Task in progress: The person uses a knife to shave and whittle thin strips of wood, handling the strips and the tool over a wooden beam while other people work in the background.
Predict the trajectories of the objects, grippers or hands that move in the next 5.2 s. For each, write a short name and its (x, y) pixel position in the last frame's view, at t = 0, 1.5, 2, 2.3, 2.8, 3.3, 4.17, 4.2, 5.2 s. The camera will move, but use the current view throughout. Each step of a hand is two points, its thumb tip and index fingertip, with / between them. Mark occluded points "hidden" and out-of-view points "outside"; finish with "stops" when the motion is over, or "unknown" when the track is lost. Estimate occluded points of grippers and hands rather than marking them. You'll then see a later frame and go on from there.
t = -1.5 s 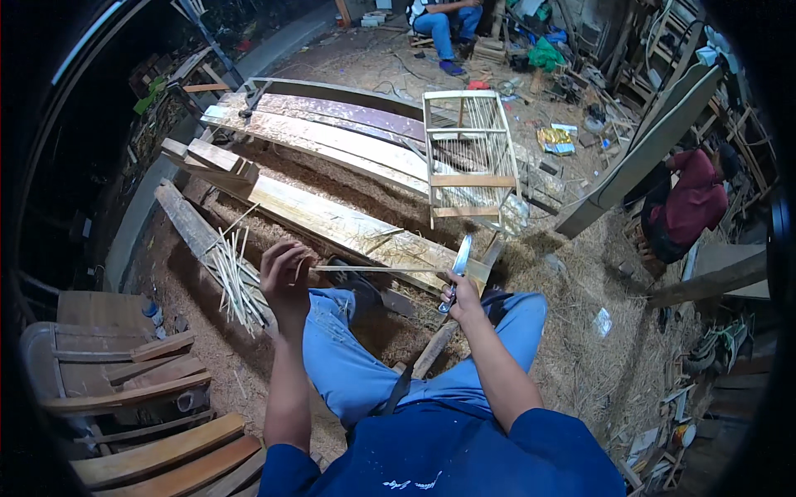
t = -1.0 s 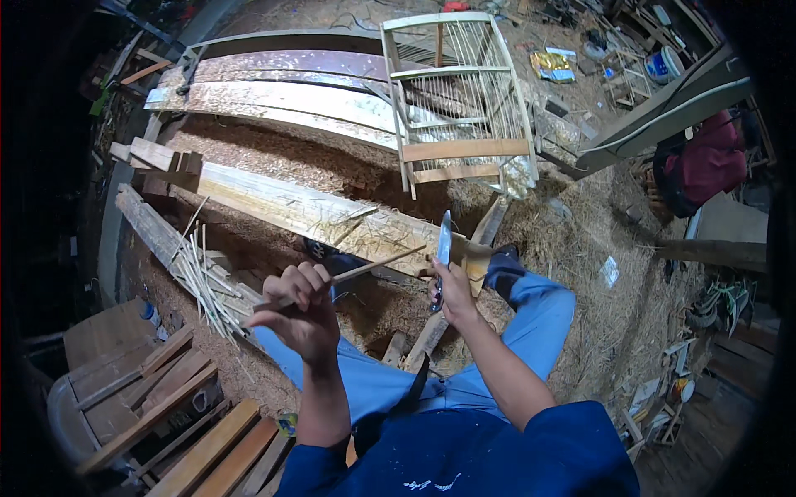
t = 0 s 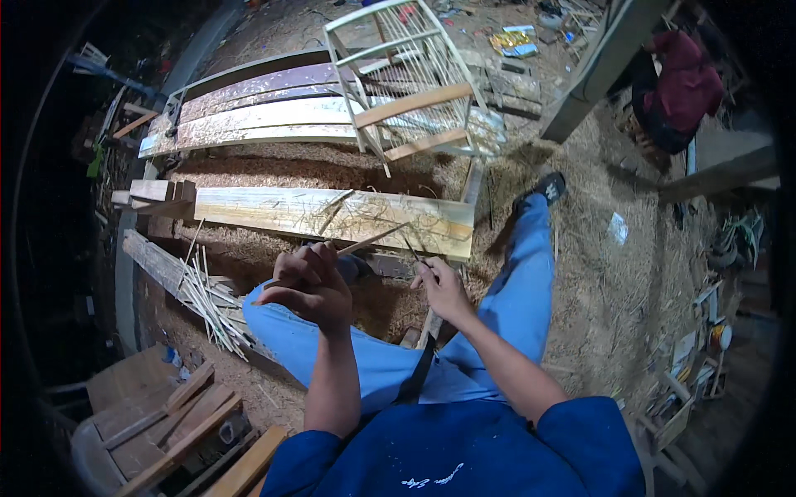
thin wooden strip: (347, 251) (336, 233) (332, 226) (330, 225) (341, 237) (338, 238) (337, 241) (338, 239) (325, 228)
steel knife with dark handle: (420, 262) (427, 248) (435, 254) (430, 261) (359, 258) (371, 254) (388, 259) (400, 253) (386, 255)
left hand: (254, 301)/(306, 280) (214, 265)/(263, 260) (217, 244)/(260, 231) (222, 250)/(268, 232) (233, 282)/(284, 268) (235, 281)/(285, 268) (254, 291)/(308, 273) (252, 287)/(305, 270) (243, 258)/(290, 237)
right hand: (421, 266)/(422, 262) (434, 260)/(429, 234) (437, 264)/(438, 257) (428, 270)/(425, 268) (378, 286)/(367, 248) (377, 278)/(371, 250) (394, 269)/(390, 242) (402, 264)/(399, 239) (400, 280)/(386, 242)

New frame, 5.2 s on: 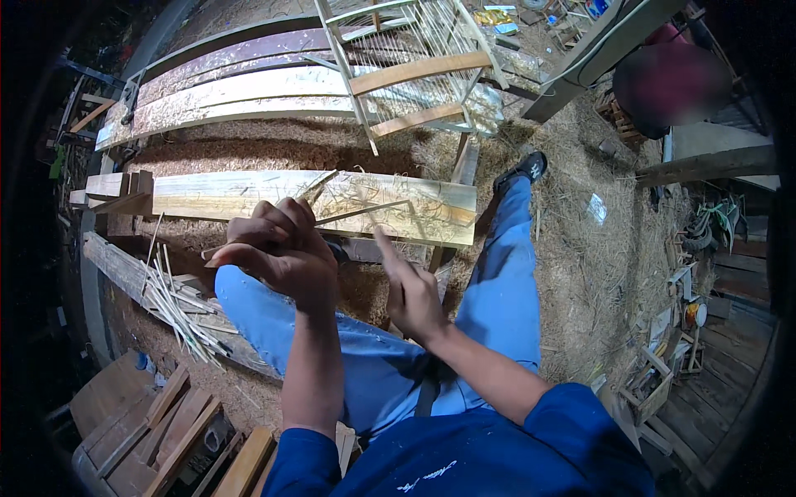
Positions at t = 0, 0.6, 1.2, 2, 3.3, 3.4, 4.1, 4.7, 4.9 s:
thin wooden strip: (323, 222) (327, 232) (327, 226) (347, 190) (403, 151) (439, 151) (449, 188) (383, 218) (358, 223)
steel knife with dark handle: (386, 247) (398, 243) (422, 226) (462, 232) (489, 200) (502, 179) (532, 176) (500, 202) (474, 213)
left hand: (215, 272)/(276, 236) (230, 277)/(295, 244) (234, 265)/(294, 228) (348, 180)/(365, 176) (397, 185)/(401, 171) (395, 191)/(398, 176) (396, 220)/(394, 207) (298, 260)/(296, 244) (274, 261)/(271, 248)
right hand: (402, 275)/(388, 233) (411, 261)/(402, 226) (423, 248)/(421, 223) (445, 237)/(447, 230) (471, 206)/(469, 226) (484, 181)/(479, 203) (509, 166)/(509, 190) (491, 188)/(489, 206) (469, 199)/(465, 210)

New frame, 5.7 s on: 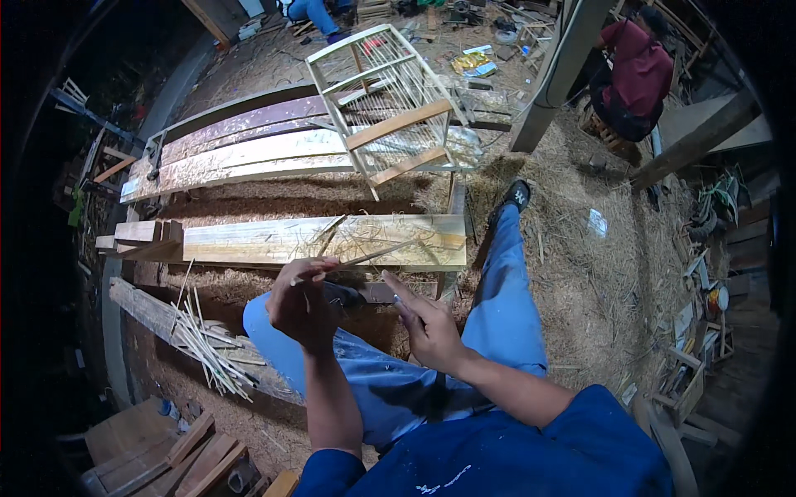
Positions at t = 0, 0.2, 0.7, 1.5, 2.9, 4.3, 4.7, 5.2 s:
thin wooden strip: (358, 261) (365, 261) (367, 270) (368, 249) (383, 259) (385, 258) (374, 256) (388, 255)
steel knife with dark handle: (394, 297) (411, 286) (401, 281) (439, 277) (419, 266) (422, 265) (412, 265) (423, 266)
left hand: (312, 272)/(317, 266) (326, 269)/(330, 267) (342, 278)/(344, 273) (326, 255)/(334, 250) (312, 290)/(329, 279) (319, 285)/(332, 273) (301, 274)/(324, 271) (320, 274)/(344, 264)
right hand: (403, 310)/(387, 274) (417, 305)/(406, 268) (418, 295)/(406, 256) (435, 277)/(433, 280) (409, 273)/(413, 283) (415, 263)/(411, 282) (407, 276)/(412, 277) (414, 267)/(414, 273)

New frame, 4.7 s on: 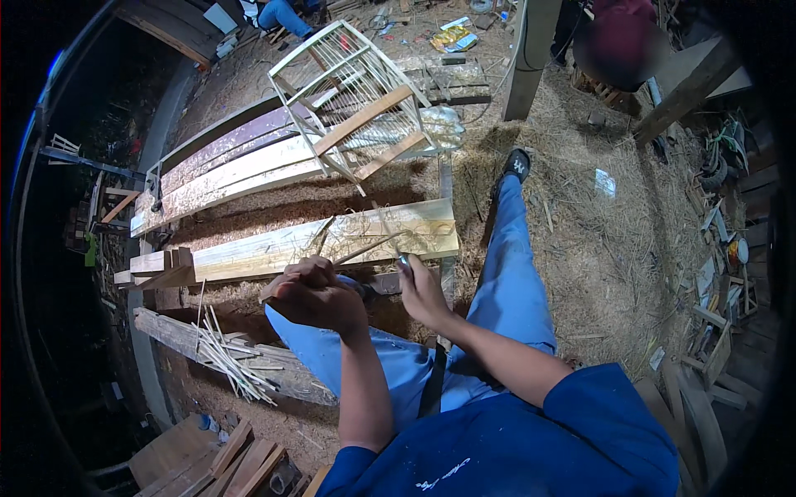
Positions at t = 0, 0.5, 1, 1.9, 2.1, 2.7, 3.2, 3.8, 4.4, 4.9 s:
thin wooden strip: (343, 261) (354, 259) (350, 259) (342, 262) (348, 259) (356, 263) (357, 259) stops
steel knife with dark handle: (403, 257) (414, 257) (381, 273) (392, 260) (404, 259) (420, 258) (418, 251) stops
left hand: (276, 290)/(299, 283) (289, 289)/(315, 273) (289, 284)/(314, 274) (276, 296)/(296, 276) (284, 292)/(306, 274) (297, 293)/(319, 273) (297, 291)/(320, 272) (294, 286)/(315, 271) (295, 282)/(320, 262) (299, 280)/(324, 260)
right hand: (399, 269)/(405, 268) (404, 260)/(408, 264) (385, 271)/(389, 277) (392, 271)/(400, 275) (392, 269)/(401, 273) (410, 260)/(415, 267) (411, 251)/(415, 257) stops

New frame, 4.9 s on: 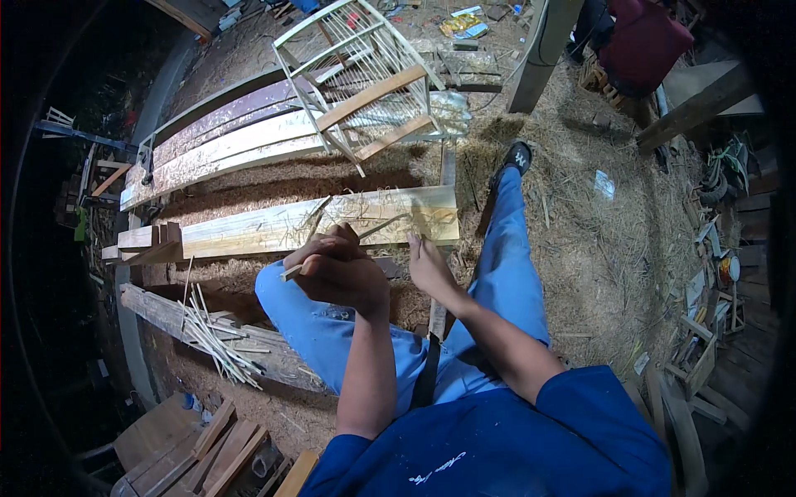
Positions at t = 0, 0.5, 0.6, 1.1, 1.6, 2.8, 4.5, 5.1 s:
thin wooden strip: (356, 240) (355, 241) (355, 244) (357, 243) (357, 247) (331, 250) (333, 241) (315, 252)
steel knife with dark handle: (418, 236) (412, 241) (414, 233) (414, 239) (421, 239) (415, 236) (446, 210) (425, 218)
left hand: (294, 267)/(321, 245) (299, 267)/(322, 251) (300, 269)/(323, 254) (295, 269)/(322, 250) (299, 273)/(323, 253) (257, 278)/(283, 261) (244, 267)/(243, 248) (261, 264)/(270, 257)
right hand: (411, 235)/(415, 246) (409, 238)/(410, 238) (409, 238)/(409, 240) (409, 243)/(408, 246) (419, 241)/(419, 239) (417, 240)/(416, 220) (433, 209)/(435, 220) (430, 232)/(424, 210)

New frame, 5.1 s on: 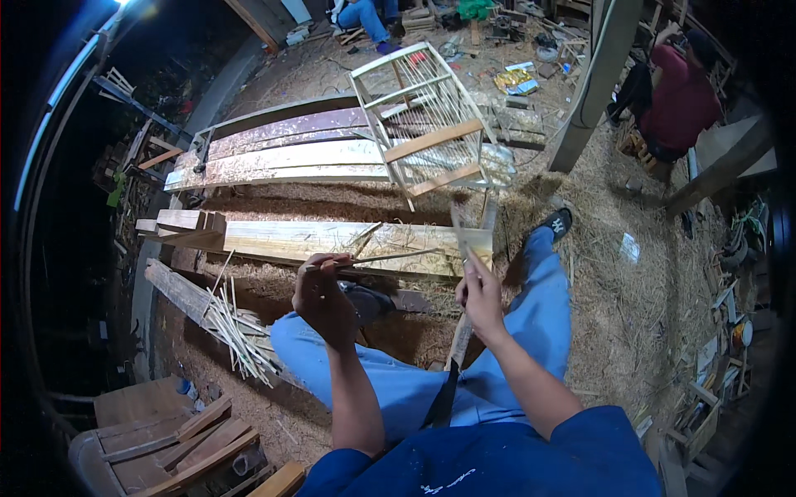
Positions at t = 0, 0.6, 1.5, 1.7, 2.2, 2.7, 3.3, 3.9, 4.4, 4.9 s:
thin wooden strip: (373, 260) (384, 273) (388, 267) (391, 268) (385, 273) (386, 272) (382, 270) (381, 271) (390, 271) (390, 270)
steel knife with dark handle: (466, 253) (439, 292) (449, 273) (432, 276) (417, 299) (433, 285) (425, 284) (435, 286) (437, 286) (428, 286)
left hand: (325, 260)/(332, 256) (371, 273)/(370, 273) (377, 265)/(376, 266) (378, 266)/(377, 266) (359, 272)/(359, 273) (369, 274)/(367, 275) (361, 269)/(360, 269) (350, 277)/(350, 269) (364, 275)/(365, 272) (363, 274)/(369, 271)
right hand: (469, 266)/(466, 246) (434, 292)/(429, 268) (449, 286)/(442, 267) (440, 290)/(430, 271) (416, 302)/(413, 280) (429, 293)/(426, 273) (431, 292)/(429, 272) (432, 292)/(430, 275) (434, 294)/(434, 272) (429, 292)/(427, 274)

